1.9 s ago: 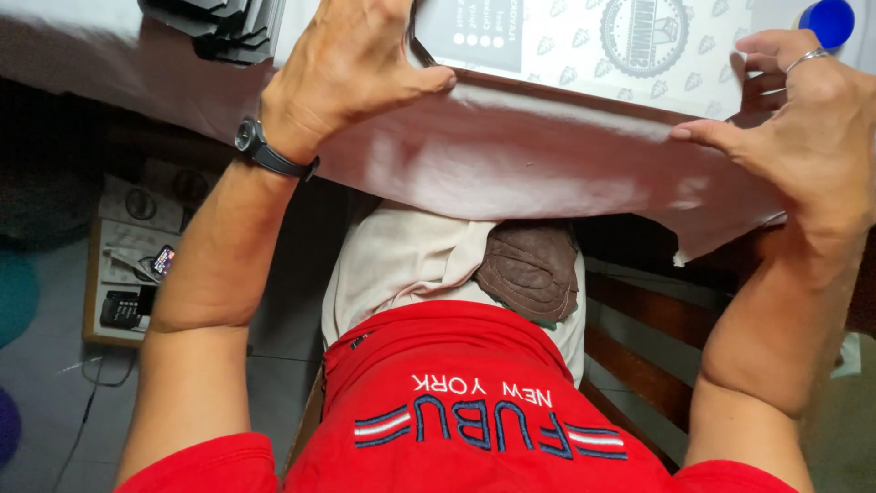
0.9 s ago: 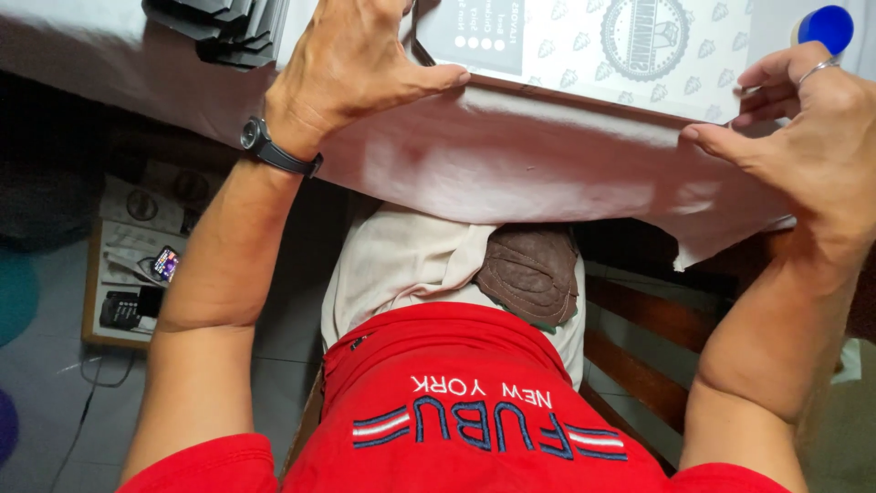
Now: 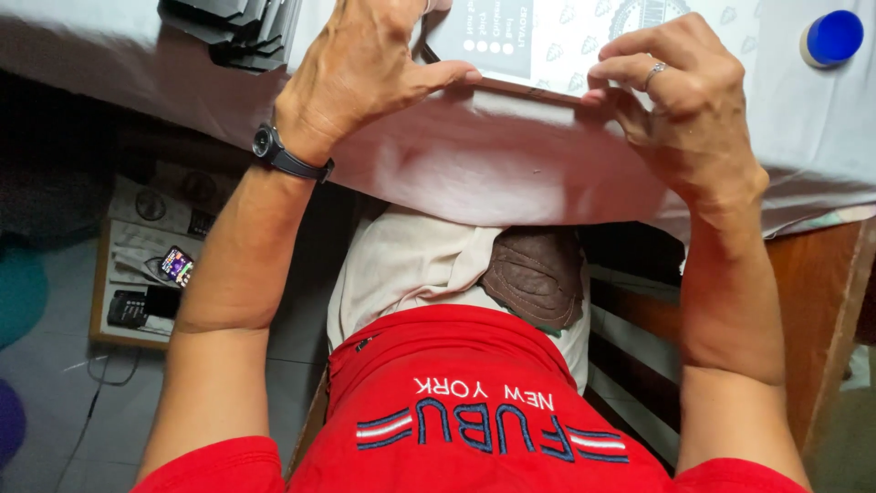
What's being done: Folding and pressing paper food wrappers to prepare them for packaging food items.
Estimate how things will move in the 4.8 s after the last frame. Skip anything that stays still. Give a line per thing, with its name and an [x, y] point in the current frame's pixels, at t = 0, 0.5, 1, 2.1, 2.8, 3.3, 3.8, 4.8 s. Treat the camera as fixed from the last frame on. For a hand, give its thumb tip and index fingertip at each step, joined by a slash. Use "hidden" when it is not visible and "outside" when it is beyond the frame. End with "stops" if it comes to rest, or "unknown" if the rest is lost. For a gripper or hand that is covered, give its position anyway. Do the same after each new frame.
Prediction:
printed white paper shawarma wrapper: [582, 38] [578, 35] [575, 34] [577, 31] [582, 23] [582, 19] [586, 15] [583, 2]
left hand: [473, 78]/[434, 19] [475, 74]/[433, 15] [478, 54]/[430, 24] [483, 68]/[426, 27] [479, 36]/[455, 51] [471, 48]/[456, 46] [468, 36]/[446, 46] [467, 33]/[448, 39]
right hand: [580, 76]/[598, 76] [588, 74]/[600, 76] [583, 76]/[601, 74] [583, 66]/[604, 72] [592, 61]/[609, 60] [551, 48]/[554, 69] [543, 45]/[564, 60] [535, 61]/[555, 57]

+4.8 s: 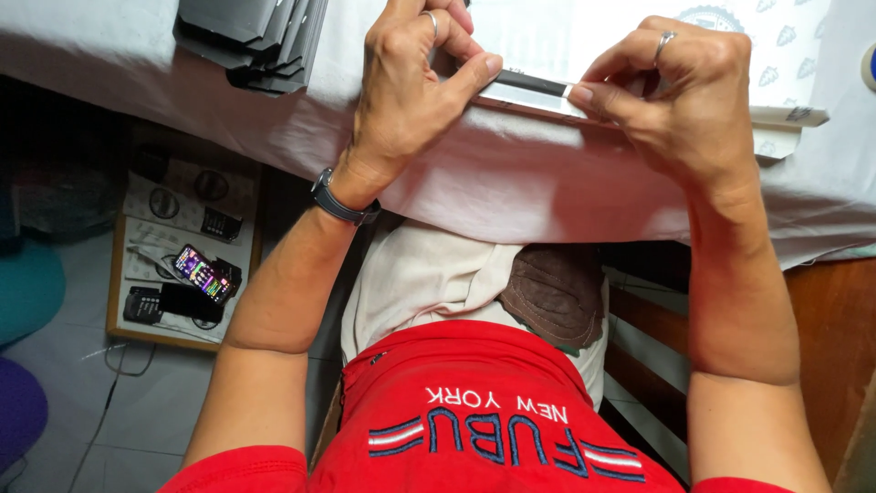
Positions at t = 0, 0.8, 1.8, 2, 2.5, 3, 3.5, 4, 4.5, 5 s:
small jar with blue lid: [869, 66] [869, 66] [869, 66] [869, 66] [869, 66] [843, 69] [816, 73] [788, 77] [746, 129] [694, 120]
printed white paper shawarma wrapper: [623, 27] [639, 27] [661, 48] [664, 50] [647, 58] [664, 60] [659, 65] [660, 66] [654, 65] [648, 62]
left hand: [495, 58]/[474, 64] [528, 106]/[533, 78] [534, 193]/[607, 91] [523, 194]/[614, 95] [529, 175]/[635, 97] [528, 178]/[646, 100] [532, 181]/[644, 100] [527, 183]/[629, 99] [522, 166]/[623, 94] [529, 164]/[620, 95]
right hand: [565, 85]/[587, 83] [587, 95]/[610, 82] [678, 111]/[707, 105] [683, 104]/[704, 102] [684, 113]/[700, 108] [713, 111]/[735, 110] [772, 120]/[795, 113] [766, 97]/[819, 75] [712, 134]/[747, 107] [660, 128]/[692, 98]

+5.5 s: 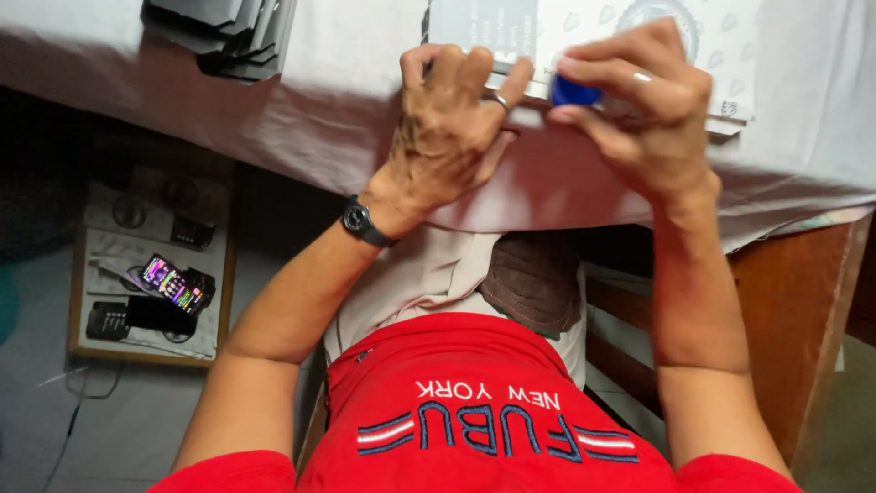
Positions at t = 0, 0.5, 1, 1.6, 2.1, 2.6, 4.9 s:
small jar with blue lid: [575, 89] [493, 58] [511, 54] [532, 50] [527, 60] hidden outside
printed white paper shawarma wrapper: [586, 33] [565, 40] [580, 33] [580, 35] [583, 29] [584, 21] [567, 5]
left hand: [507, 133]/[526, 61] [453, 88]/[525, 37] [581, 105]/[578, 74] [528, 74]/[535, 49] [516, 89]/[532, 66] [448, 42]/[434, 55] [551, 112]/[522, 26]
right hand: [546, 108]/[563, 66] [506, 63]/[512, 20] [598, 101]/[580, 80] [574, 96]/[577, 89] [571, 97]/[580, 88] [595, 82]/[584, 77] outside

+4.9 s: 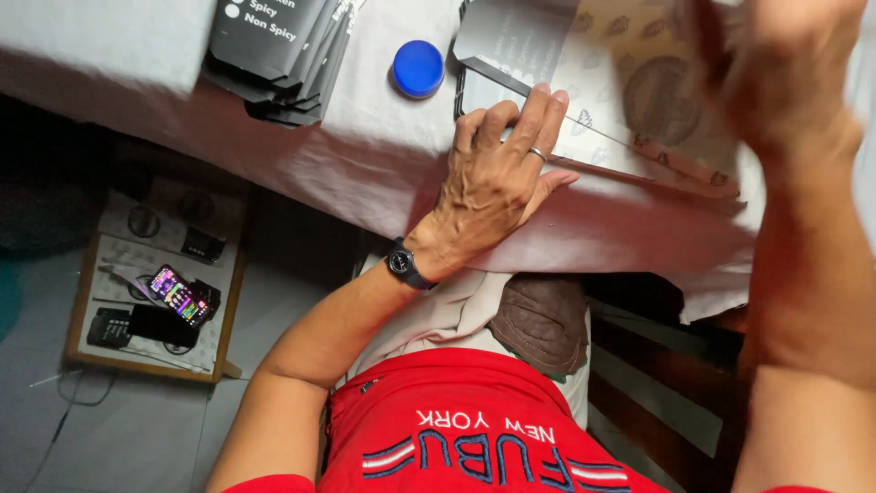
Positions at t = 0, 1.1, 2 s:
printed white paper shawarma wrapper: [602, 82] [658, 88] [662, 98]
left hand: [579, 171]/[559, 97] [532, 64]/[510, 92] [535, 71]/[521, 108]
right hand: [686, 11]/[696, 20] [659, 146]/[668, 148] [725, 155]/[720, 167]

